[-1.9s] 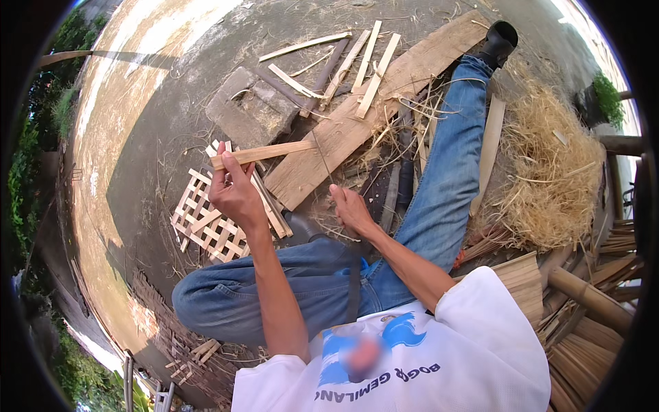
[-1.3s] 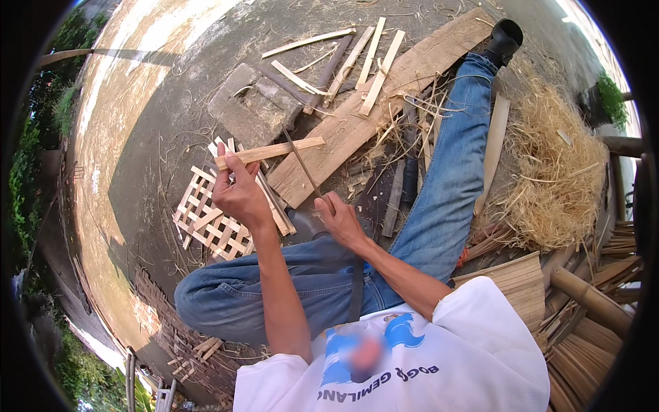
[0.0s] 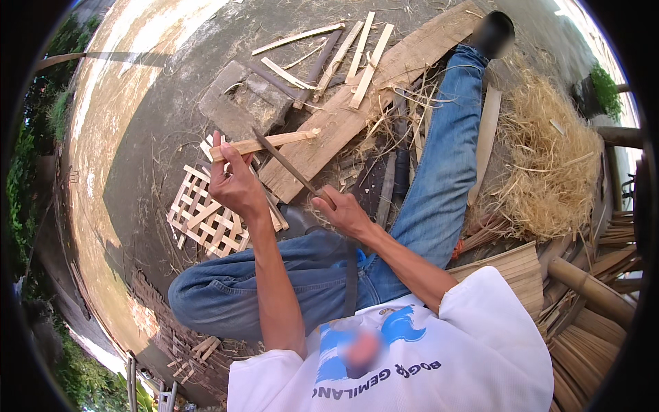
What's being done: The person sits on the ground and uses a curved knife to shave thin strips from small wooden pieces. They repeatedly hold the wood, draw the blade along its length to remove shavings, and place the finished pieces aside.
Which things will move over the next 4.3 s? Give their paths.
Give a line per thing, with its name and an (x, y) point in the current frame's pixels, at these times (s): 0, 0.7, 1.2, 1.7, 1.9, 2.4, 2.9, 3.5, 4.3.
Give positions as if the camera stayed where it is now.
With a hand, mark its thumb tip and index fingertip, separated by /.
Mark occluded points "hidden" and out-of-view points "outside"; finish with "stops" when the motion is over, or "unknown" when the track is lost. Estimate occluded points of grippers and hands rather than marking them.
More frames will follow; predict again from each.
curved knife with wooden handle: (297, 173) (322, 164) (314, 167) (336, 167) (331, 160) (322, 144) (333, 142) (330, 170) (366, 121)
flat pale bamboo strip: (265, 143) (270, 141) (272, 138) (267, 129) (271, 130) (314, 125) (330, 164) (316, 170) (308, 190)
left hand: (226, 144)/(218, 133) (230, 142)/(224, 132) (234, 138)/(227, 125) (271, 129)/(266, 118) (287, 129)/(291, 127) (324, 147)/(324, 138) (334, 201)/(336, 186) (320, 191)/(321, 186) (304, 213)/(310, 213)
right hand: (316, 197)/(329, 207) (327, 191)/(338, 199) (328, 189)/(338, 199) (340, 177)/(340, 201) (331, 186)/(337, 197) (360, 154)/(372, 154) (373, 138)/(383, 141) (374, 185)/(381, 182) (374, 150)/(386, 157)

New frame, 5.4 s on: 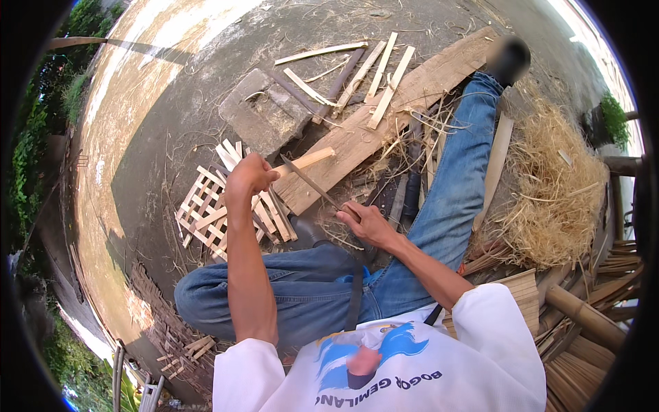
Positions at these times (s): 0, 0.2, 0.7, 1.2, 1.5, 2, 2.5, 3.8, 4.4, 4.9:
curved knife with wooden handle: (320, 191) (322, 190) (334, 185) (348, 179) (347, 179) (284, 202) (304, 198) (320, 196) (336, 190) (339, 127)
flat pale bamboo strip: (288, 168) (288, 169) (288, 168) (276, 175) (271, 176) (268, 177) (269, 176) (268, 187) (217, 115) (288, 122)
left hand: (276, 175)/(267, 182) (275, 179)/(267, 187) (274, 177)/(268, 185) (250, 189)/(249, 175) (244, 184)/(244, 183) (244, 184)/(240, 183) (246, 184)/(242, 184) (239, 199)/(245, 194) (206, 151)/(216, 153) (270, 133)/(286, 123)
right hand: (349, 200)/(358, 206) (341, 215)/(352, 218) (348, 206)/(360, 212) (358, 195)/(366, 207) (354, 197)/(359, 206) (303, 221)/(316, 224) (322, 216)/(333, 221) (327, 216)/(337, 216) (332, 201)/(337, 214) (328, 173)/(341, 166)

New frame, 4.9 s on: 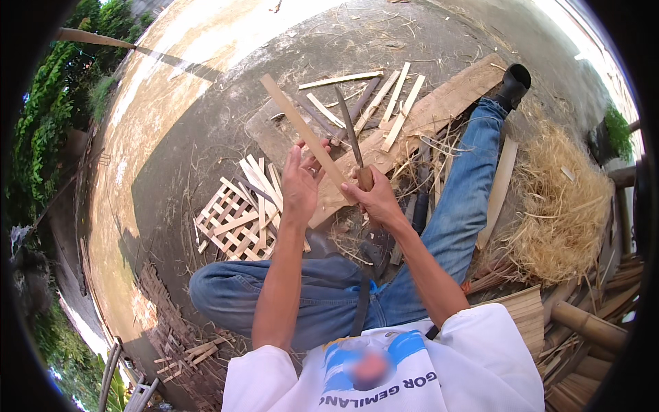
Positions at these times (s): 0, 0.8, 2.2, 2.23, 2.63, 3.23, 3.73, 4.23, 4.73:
curved knife with wooden handle: (354, 146) (308, 188) (353, 199) (354, 196) (365, 200) (354, 191) (330, 201) (339, 194) (348, 195)
flat pale bamboo strip: (310, 139) (303, 162) (301, 159) (302, 153) (303, 159) stops
left hand: (294, 147)/(308, 141) (274, 155)/(270, 154) (277, 150)/(270, 145) (279, 149)/(271, 142) (281, 144)/(283, 149) (277, 143)/(284, 153) (275, 147)/(281, 146) stops
right hand: (343, 187)/(355, 183) (321, 213)/(329, 218) (357, 218)/(364, 230) (358, 218)/(365, 231) (367, 208)/(361, 223) (347, 206)/(353, 219) (337, 213)/(344, 226) (343, 214)/(354, 226) (351, 214)/(363, 226)

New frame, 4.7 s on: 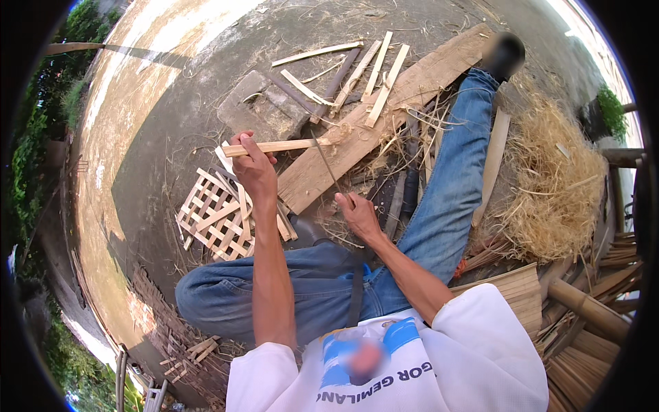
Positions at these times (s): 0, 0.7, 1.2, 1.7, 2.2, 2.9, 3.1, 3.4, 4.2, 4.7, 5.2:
curved knife with wooden handle: (333, 176) (343, 175) (346, 179) (341, 171) (331, 173) (334, 172) (333, 172) (342, 171) (348, 181) (342, 179) (342, 179)
flat pale bamboo strip: (277, 146) (280, 147) (278, 139) (276, 140) (277, 140) (279, 139) (277, 140) (279, 139) (263, 139) (266, 177) (260, 179)
left hand: (244, 134)/(254, 134) (249, 133)/(258, 131) (259, 128)/(262, 129) (257, 129)/(261, 135) (262, 132)/(262, 118) (267, 134)/(260, 113) (269, 134)/(261, 112) (269, 135)/(261, 113) (230, 133)/(231, 127) (203, 148)/(237, 125) (197, 152)/(226, 126)
right hand: (337, 196)/(350, 207) (343, 192)/(354, 208) (349, 186)/(346, 206) (340, 186)/(351, 200) (339, 189)/(351, 204) (342, 186)/(352, 200) (344, 187)/(356, 201) (343, 187)/(354, 202) (352, 183)/(356, 200) (315, 202)/(311, 211) (338, 219)/(352, 239)

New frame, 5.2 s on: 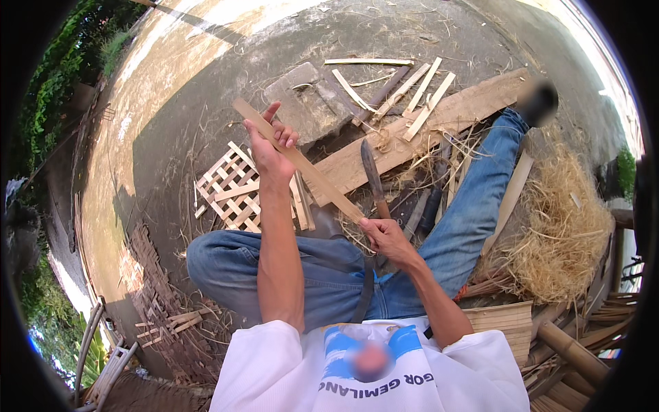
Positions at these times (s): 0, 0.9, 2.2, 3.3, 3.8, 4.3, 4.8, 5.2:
curved knife with wooden handle: (376, 187) (376, 187) (376, 187) (368, 173) (374, 178) (374, 178) (375, 180) (343, 166)
flat pale bamboo strip: (300, 162) (346, 139) (272, 165) stops
flat tan bamboo strip: (429, 106) (429, 106) (321, 146) (324, 142) (327, 144) (326, 144) (327, 141) (331, 140)
left hand: (244, 121)/(278, 104) (344, 135)/(352, 139) (298, 113)/(304, 109) (300, 136)/(297, 128) (306, 139)/(304, 130) (305, 137)/(303, 129) (306, 133)/(303, 123) (310, 130)/(311, 125)
right hand: (363, 217)/(371, 239) (365, 193)/(356, 202) (371, 199)/(368, 189) (361, 196)/(368, 205) (364, 200)/(372, 206) (368, 196)/(374, 206) (368, 198)/(374, 209) (344, 190)/(355, 205)

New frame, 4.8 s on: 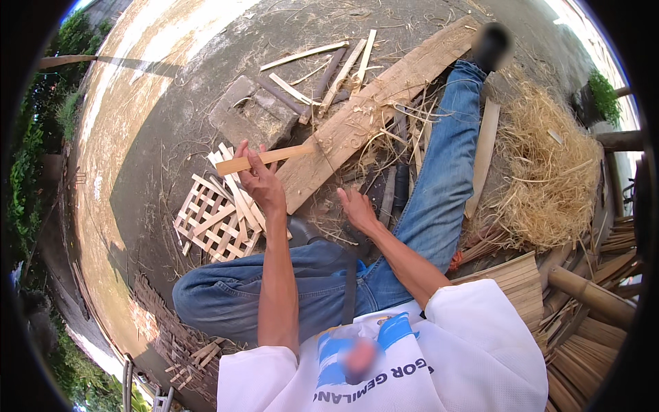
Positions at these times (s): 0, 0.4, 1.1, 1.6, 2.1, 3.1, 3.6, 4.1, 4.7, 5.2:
curved knife with wooden handle: (335, 175) (294, 174) (301, 178) (332, 177) (323, 150) (344, 135) (362, 143) (307, 190) (338, 173) (339, 172)
flat tan bamboo strip: (267, 158) (272, 154) (266, 157) (264, 146) (298, 125) (308, 197) (313, 212) (273, 183) (269, 184) (249, 162)
left hand: (249, 153)/(246, 143) (253, 149)/(255, 142) (253, 152)/(252, 146) (286, 145)/(283, 137) (308, 142)/(312, 142) (318, 231)/(322, 217) (311, 224)/(308, 210) (267, 186)/(266, 201) (267, 187)/(266, 200) (247, 163)/(254, 181)
right hand: (335, 194)/(345, 202) (306, 195)/(322, 206) (317, 200)/(333, 210) (333, 194)/(343, 205) (351, 168)/(363, 170) (372, 159)/(383, 164) (367, 163)/(378, 168) (327, 211)/(341, 209) (344, 193)/(355, 195) (349, 191)/(358, 198)

